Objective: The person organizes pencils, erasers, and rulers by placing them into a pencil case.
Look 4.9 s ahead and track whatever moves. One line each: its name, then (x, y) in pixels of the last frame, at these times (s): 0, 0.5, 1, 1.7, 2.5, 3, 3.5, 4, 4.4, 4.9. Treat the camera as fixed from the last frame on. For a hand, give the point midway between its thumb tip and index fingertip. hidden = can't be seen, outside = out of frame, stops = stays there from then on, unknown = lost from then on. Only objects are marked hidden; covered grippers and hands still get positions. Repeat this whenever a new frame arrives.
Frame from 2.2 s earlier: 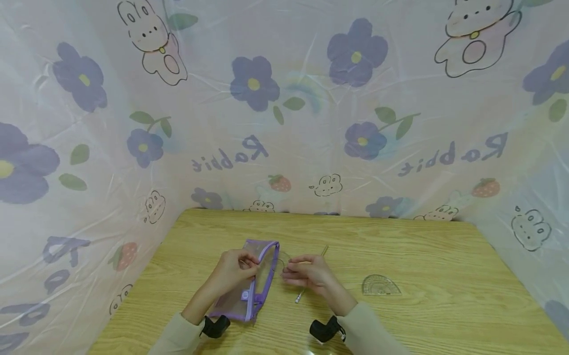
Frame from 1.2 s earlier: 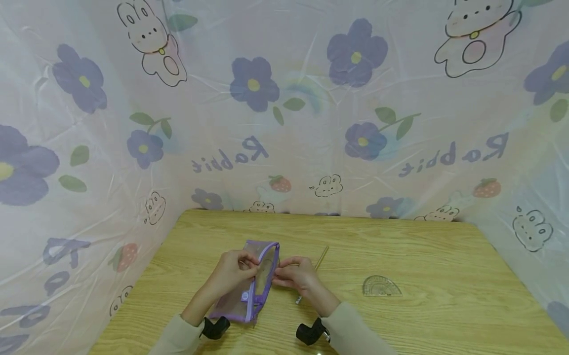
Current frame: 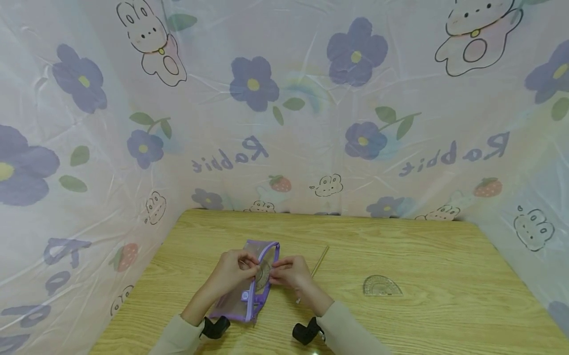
right hand: (273, 272) (280, 264) (288, 265) (305, 266) (328, 266) (345, 267) (365, 269) (381, 272) (391, 274) (394, 280)

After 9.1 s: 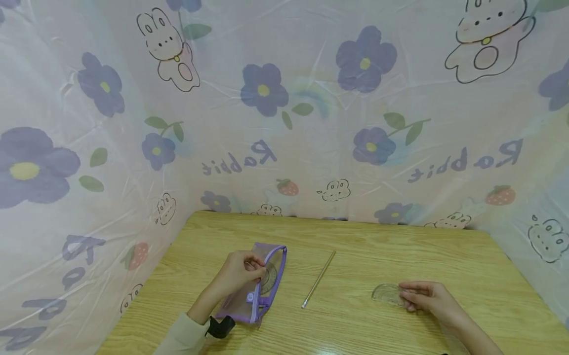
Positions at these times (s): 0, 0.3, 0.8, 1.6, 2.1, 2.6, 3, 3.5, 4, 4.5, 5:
clear plastic protractor: (390, 295) (390, 295) (389, 296) (390, 295) (386, 293) (384, 293) (378, 291) (368, 287) (358, 281) (347, 279) (336, 278)
right hand: (406, 292) (408, 292) (409, 295) (412, 296) (410, 294) (407, 294) (400, 292) (389, 288) (376, 282) (364, 280) (352, 279)

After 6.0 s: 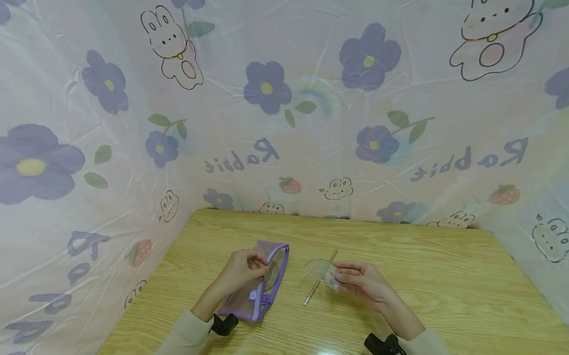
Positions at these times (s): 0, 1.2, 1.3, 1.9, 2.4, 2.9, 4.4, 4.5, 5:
clear plastic protractor: (323, 272) (300, 269) (297, 269) (285, 267) (278, 267) (274, 269) (270, 274) stops
right hand: (338, 272) (310, 269) (309, 268) (297, 265) (292, 264) (288, 268) (277, 278) (277, 277) (284, 274)

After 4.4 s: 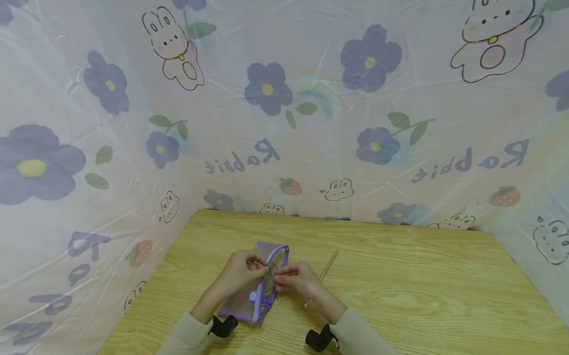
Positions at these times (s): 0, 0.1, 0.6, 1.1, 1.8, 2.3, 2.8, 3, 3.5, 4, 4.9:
right hand: (277, 279) (278, 278) (284, 275) (290, 275) (308, 278) (315, 285) (316, 287) (316, 288) (316, 292) stops

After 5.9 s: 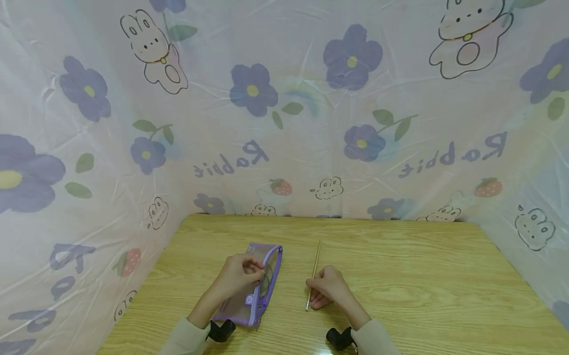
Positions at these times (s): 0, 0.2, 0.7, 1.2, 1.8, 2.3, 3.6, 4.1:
yellow wooden pencil: (314, 275) (314, 275) (311, 274) (310, 273) (307, 275) (303, 282) (283, 286) (276, 282)
right hand: (313, 291) (313, 288) (312, 286) (310, 285) (308, 286) (306, 293) (286, 295) (276, 292)

